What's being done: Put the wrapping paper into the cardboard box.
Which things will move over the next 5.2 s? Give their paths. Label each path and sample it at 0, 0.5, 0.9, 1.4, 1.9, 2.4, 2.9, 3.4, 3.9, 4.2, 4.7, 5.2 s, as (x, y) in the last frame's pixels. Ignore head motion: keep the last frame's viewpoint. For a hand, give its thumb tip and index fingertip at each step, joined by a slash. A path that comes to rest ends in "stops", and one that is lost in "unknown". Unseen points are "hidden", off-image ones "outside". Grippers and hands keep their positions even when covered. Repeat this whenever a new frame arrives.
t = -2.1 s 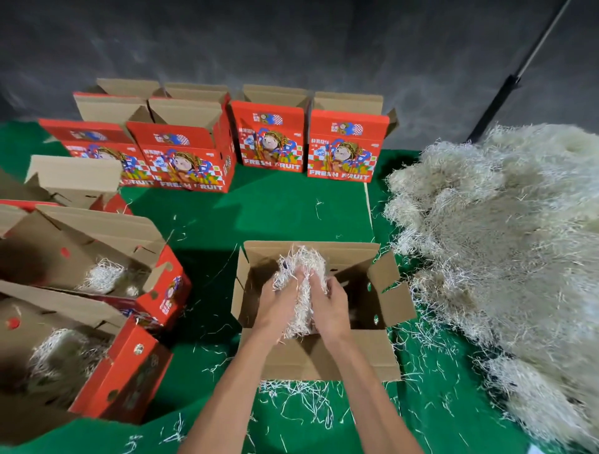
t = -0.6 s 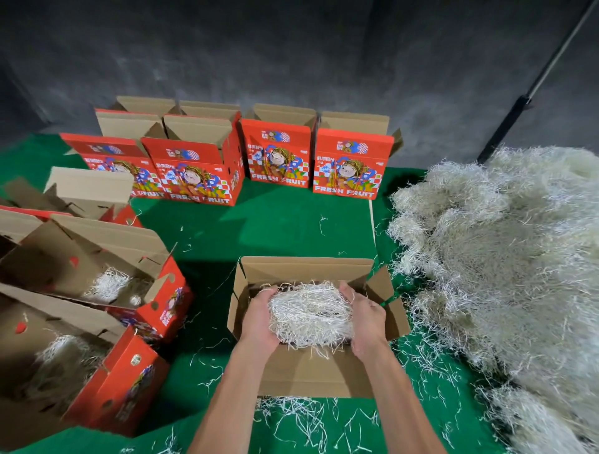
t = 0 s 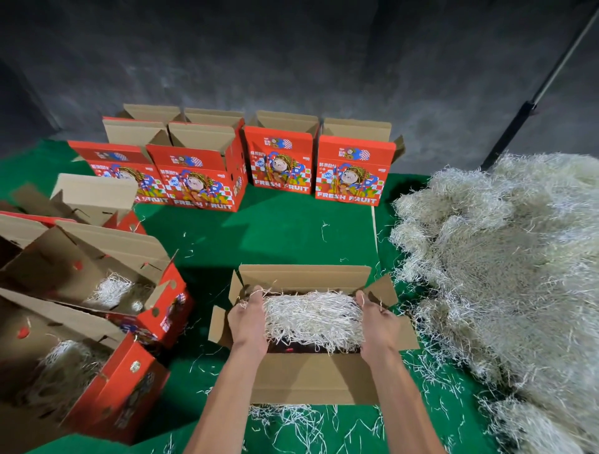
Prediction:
bunch of white shredded paper: (313, 320) (309, 310) (310, 306) (313, 309) (312, 319) (308, 311) (312, 311) (315, 316) (308, 325) (309, 325) (299, 337) (302, 335)
left hand: (259, 289)/(257, 302) (235, 270)/(236, 282) (288, 282)/(285, 288) (302, 286)/(280, 284) (299, 287)/(284, 301) (229, 283)/(239, 283) (289, 311)/(265, 285) (303, 289)/(288, 292) (291, 288)/(292, 302) (238, 278)/(235, 293) (283, 301)/(273, 311) (265, 297)/(265, 304)
right hand: (358, 295)/(357, 309) (382, 302)/(376, 310) (344, 308)/(341, 293) (347, 282)/(346, 290) (335, 282)/(343, 284) (403, 279)/(401, 284) (385, 268)/(369, 287) (323, 287)/(325, 298) (328, 283)/(325, 305) (383, 284)/(381, 295) (331, 303)/(328, 328) (349, 311)/(344, 319)

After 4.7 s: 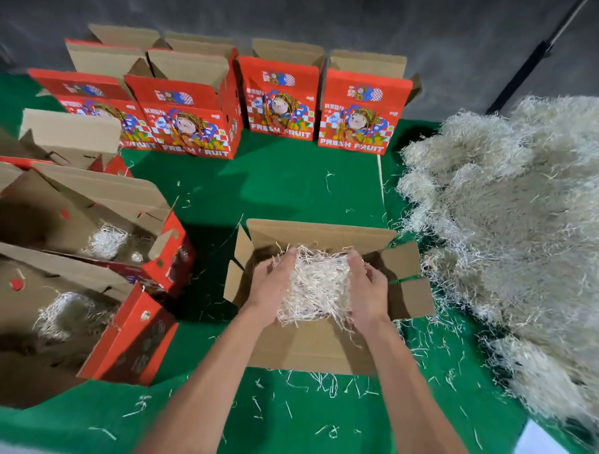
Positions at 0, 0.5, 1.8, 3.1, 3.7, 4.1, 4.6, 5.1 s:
bunch of white shredded paper: (316, 286) (317, 284) (309, 274) (325, 273) (320, 265) (315, 289) (316, 288) (310, 293)
left hand: (299, 250)/(287, 261) (277, 247)/(276, 254) (300, 248)/(310, 259) (323, 245)/(311, 249) (264, 216)/(283, 231) (289, 252)/(285, 241) (291, 282)/(297, 284) (277, 287)/(287, 274)
right hand: (350, 251)/(347, 276) (367, 260)/(362, 267) (345, 248)/(328, 255) (355, 240)/(361, 254) (399, 222)/(380, 249) (374, 257)/(376, 261) (345, 280)/(339, 278) (329, 299)/(326, 279)

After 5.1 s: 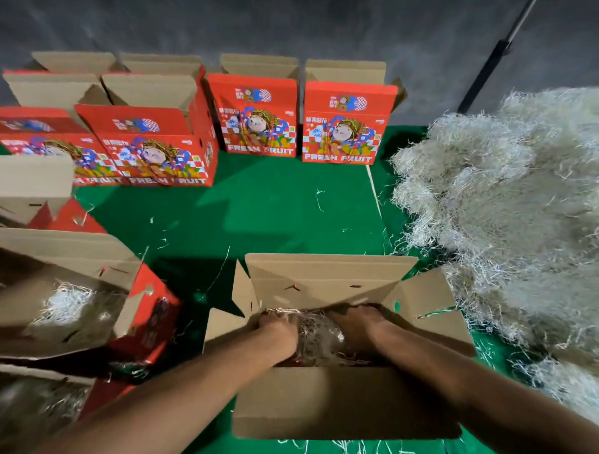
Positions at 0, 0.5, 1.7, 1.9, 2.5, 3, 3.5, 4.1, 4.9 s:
bunch of white shredded paper: (318, 337) (330, 329) (322, 340) (314, 342) (324, 348) (323, 342) (323, 342) (309, 340) (334, 349)
left hand: (279, 336)/(289, 316) (309, 317)/(324, 319) (293, 332)/(296, 328) (277, 344)/(285, 334) (283, 347)/(288, 337) (292, 331)/(301, 318) (281, 342)/(286, 329) (270, 348)/(276, 334) (312, 349)/(307, 344)
right hand: (341, 342)/(333, 316) (345, 320)/(339, 324) (349, 322)/(339, 315) (334, 347)/(333, 342) (355, 349)/(355, 342) (347, 321)/(340, 316) (350, 352)/(347, 342) (330, 353)/(326, 334) (353, 348)/(351, 347)

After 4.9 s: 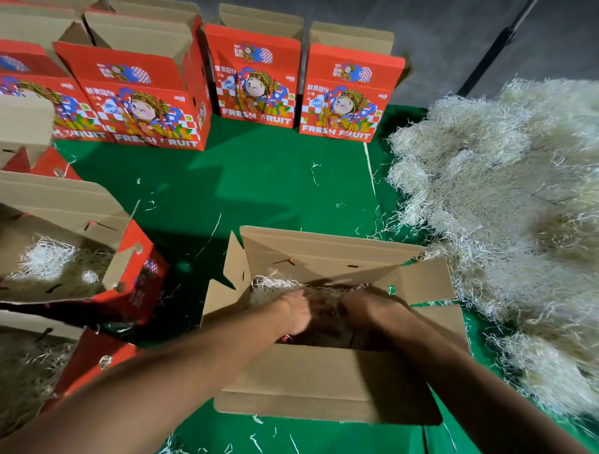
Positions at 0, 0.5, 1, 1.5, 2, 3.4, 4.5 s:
bunch of white shredded paper: (323, 316) (317, 311) (308, 308) (324, 307) (310, 309) (307, 309) (317, 313)
left hand: (301, 315)/(296, 311) (284, 306)/(288, 300) (278, 312)/(281, 308) (278, 304)/(287, 295) (265, 311)/(274, 294) (275, 305)/(285, 293) (289, 300)/(296, 295)
right hand: (342, 316)/(339, 315) (341, 327)/(341, 308) (322, 327)/(315, 323) (359, 326)/(356, 312) (344, 331)/(346, 320) (313, 324)/(308, 315) (334, 317)/(335, 314)

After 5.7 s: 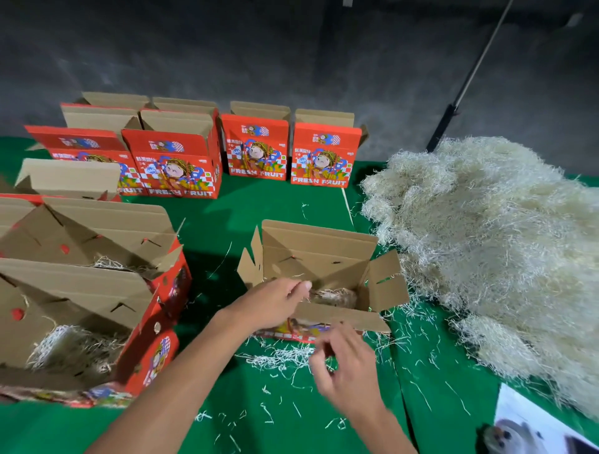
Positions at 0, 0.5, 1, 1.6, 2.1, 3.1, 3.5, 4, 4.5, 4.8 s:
bunch of white shredded paper: (330, 298) (330, 298) (330, 298) (322, 286) (310, 285) (308, 291) (299, 293) (314, 295) (310, 311) (311, 306)
open red cardboard fruit box: (320, 286) (317, 292) (317, 322) (317, 285) stops
left hand: (309, 283)/(308, 299) (301, 294)/(288, 317) (299, 296)/(291, 317) (291, 295)/(290, 291) (271, 306)/(281, 290) (301, 309)/(293, 313) (281, 303)/(278, 306) (294, 304)/(288, 305) (289, 301)/(287, 303) (306, 296)/(292, 301)
right hand: (319, 346)/(319, 347) (300, 357)/(309, 331) (310, 372)/(308, 353) (328, 276)/(333, 282) (338, 306)/(344, 303) (319, 318)/(319, 321) (303, 324)/(307, 330) (316, 325)/(324, 331) (320, 314)/(326, 319) (314, 315)/(317, 323)

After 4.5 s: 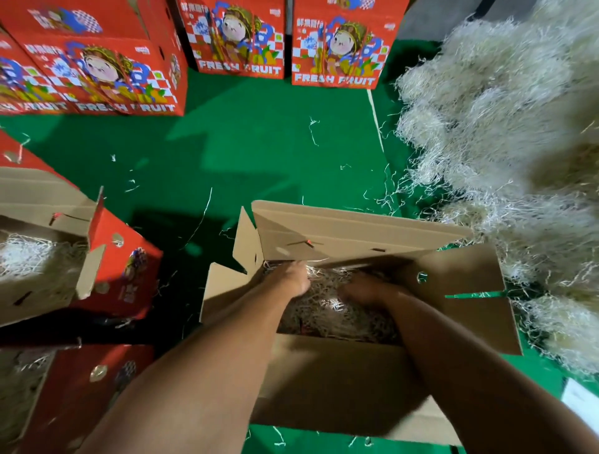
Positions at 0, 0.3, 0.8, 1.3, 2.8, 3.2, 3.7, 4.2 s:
bunch of white shredded paper: (329, 306) (333, 307) (324, 295) (331, 304) (324, 312) stops
open red cardboard fruit box: (351, 318) (351, 318) (351, 318) (351, 318) (345, 316) (343, 285) (284, 193) (179, 152)
left hand: (299, 281)/(296, 280) (323, 282)/(303, 283) (314, 305)/(303, 310) (302, 285)/(293, 293) (238, 286)/(275, 238) (248, 252)/(249, 210) (208, 132)/(211, 92) (112, 89)/(109, 80)
right hand: (341, 294)/(348, 299) (334, 304)/(338, 318) (327, 322)/(334, 331) (344, 309)/(351, 319) (431, 288)/(448, 233) (445, 277)/(469, 235) (380, 171)/(382, 177) (256, 118)/(265, 119)

